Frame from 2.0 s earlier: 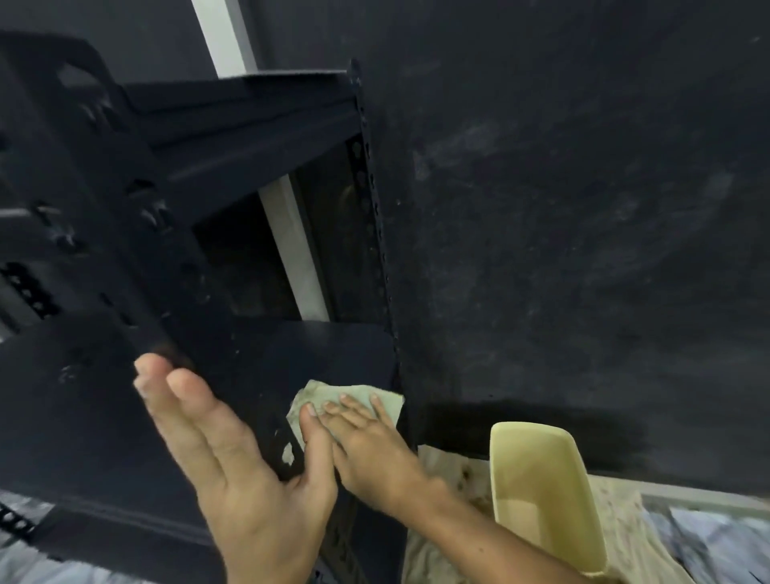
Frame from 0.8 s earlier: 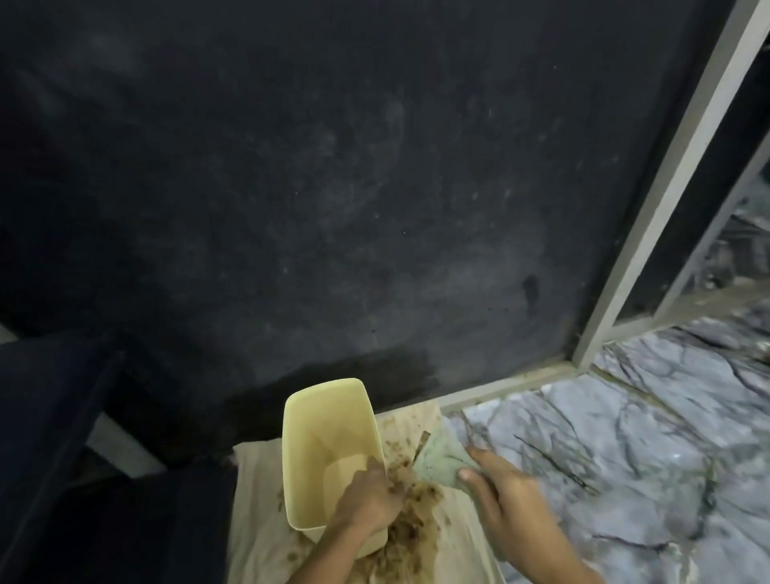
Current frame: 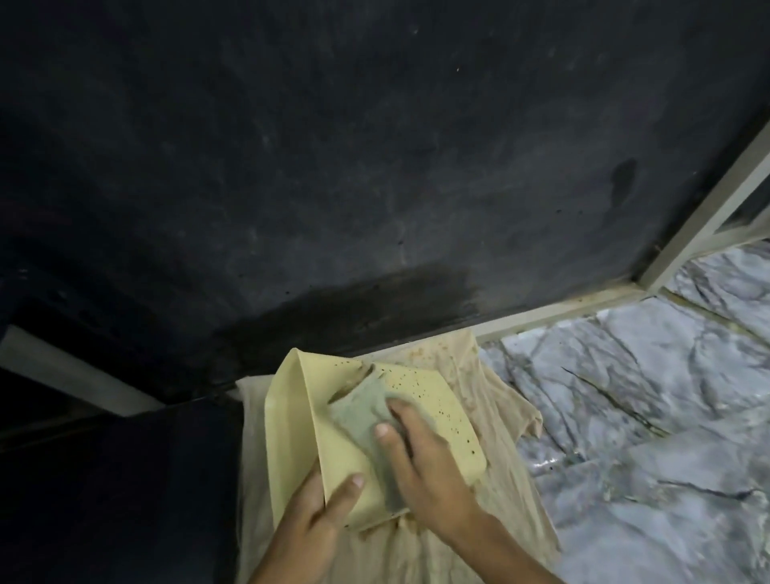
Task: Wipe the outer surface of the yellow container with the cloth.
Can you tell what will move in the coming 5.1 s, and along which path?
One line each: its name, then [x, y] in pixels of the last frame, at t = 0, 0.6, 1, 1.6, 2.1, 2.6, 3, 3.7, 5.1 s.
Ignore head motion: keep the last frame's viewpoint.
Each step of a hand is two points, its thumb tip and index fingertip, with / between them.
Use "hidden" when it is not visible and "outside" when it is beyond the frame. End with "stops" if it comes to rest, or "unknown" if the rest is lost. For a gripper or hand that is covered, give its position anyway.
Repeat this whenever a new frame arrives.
pale green cloth: [375, 424] [349, 437] [412, 426] [326, 409] [413, 407] [416, 414] [432, 413] [378, 424] [446, 415]
yellow plastic container: [367, 440] [366, 445] [349, 458] [365, 456] [355, 449] [356, 457] [356, 447] [382, 449] [372, 454]
left hand: [364, 475]/[358, 440] [355, 489]/[339, 433] [344, 526]/[332, 473] [353, 506]/[333, 432] [341, 511]/[335, 453] [338, 503]/[337, 447] [311, 343]/[307, 362] [334, 465]/[336, 439] [330, 463]/[327, 445]
right hand: [381, 426]/[377, 404] [333, 442]/[327, 397] [405, 424]/[413, 388] [306, 396]/[307, 358] [389, 392]/[404, 365] [413, 402]/[415, 371] [439, 413]/[432, 388] [360, 423]/[340, 401] [415, 402]/[436, 371]

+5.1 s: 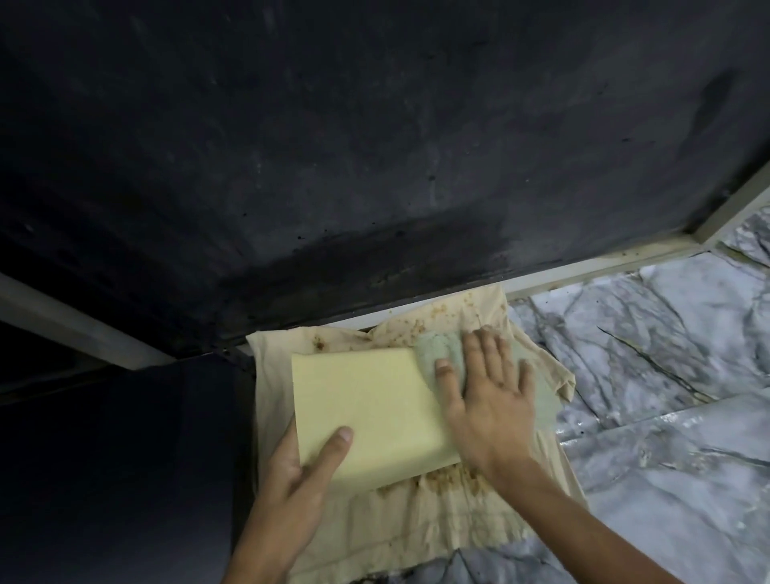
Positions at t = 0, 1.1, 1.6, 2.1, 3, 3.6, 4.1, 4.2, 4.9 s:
pale green cloth: [481, 376] [494, 389] [494, 372] [418, 388] [443, 379] [409, 366] [458, 379] [461, 382] [489, 391]
yellow plastic container: [397, 415] [395, 428] [399, 389] [392, 408] [384, 415] [390, 418] [388, 424] [385, 420] [391, 422]
left hand: [352, 426]/[348, 406] [325, 362]/[341, 383] [359, 398]/[351, 379] [377, 466]/[370, 409] [350, 450]/[356, 420] [351, 451]/[353, 422] [315, 305]/[328, 331] [308, 312]/[313, 329] [336, 404]/[341, 401]
right hand: [448, 361]/[469, 327] [497, 383]/[483, 354] [510, 375]/[491, 353] [392, 382]/[398, 334] [435, 356]/[456, 333] [381, 339]/[392, 315] [450, 363]/[445, 335] [455, 366]/[451, 335] [497, 360]/[483, 390]

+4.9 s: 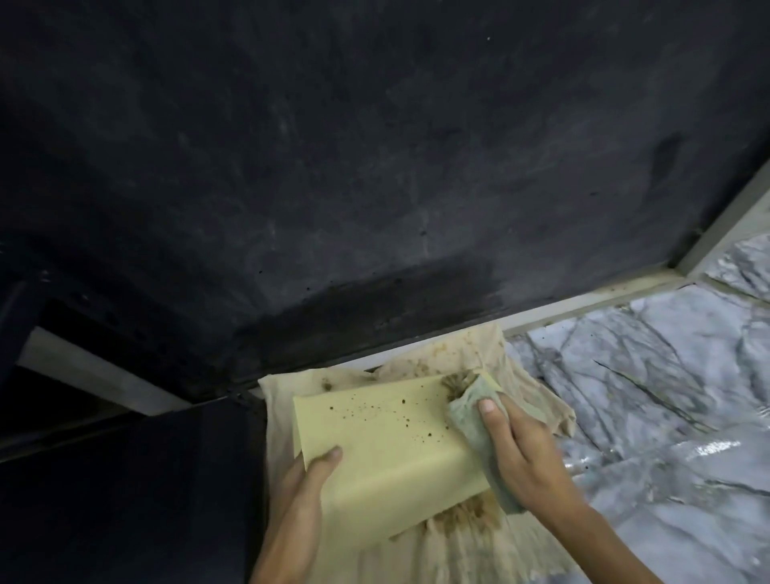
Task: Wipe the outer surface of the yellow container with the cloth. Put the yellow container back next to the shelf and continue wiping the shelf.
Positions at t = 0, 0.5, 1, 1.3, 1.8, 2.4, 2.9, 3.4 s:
pale green cloth: [484, 427] [385, 413] [410, 415] [409, 407] [513, 407] [538, 383] [527, 382] [523, 380]
yellow plastic container: [395, 460] [406, 457] [415, 457] [419, 451] [420, 445] [364, 371] [387, 395] [391, 424]
left hand: [343, 444]/[347, 441] [359, 461]/[355, 430] [365, 466]/[360, 434] [365, 460]/[363, 423] [356, 457]/[364, 425] [372, 432]/[403, 408] [371, 490]/[407, 473] [380, 501]/[410, 486]
right hand: [489, 398]/[478, 427] [345, 422]/[346, 376] [360, 402]/[378, 368] [374, 403]/[381, 373] [507, 382]/[505, 410] [540, 368]/[543, 392] [529, 365]/[533, 401] [537, 359]/[536, 398]

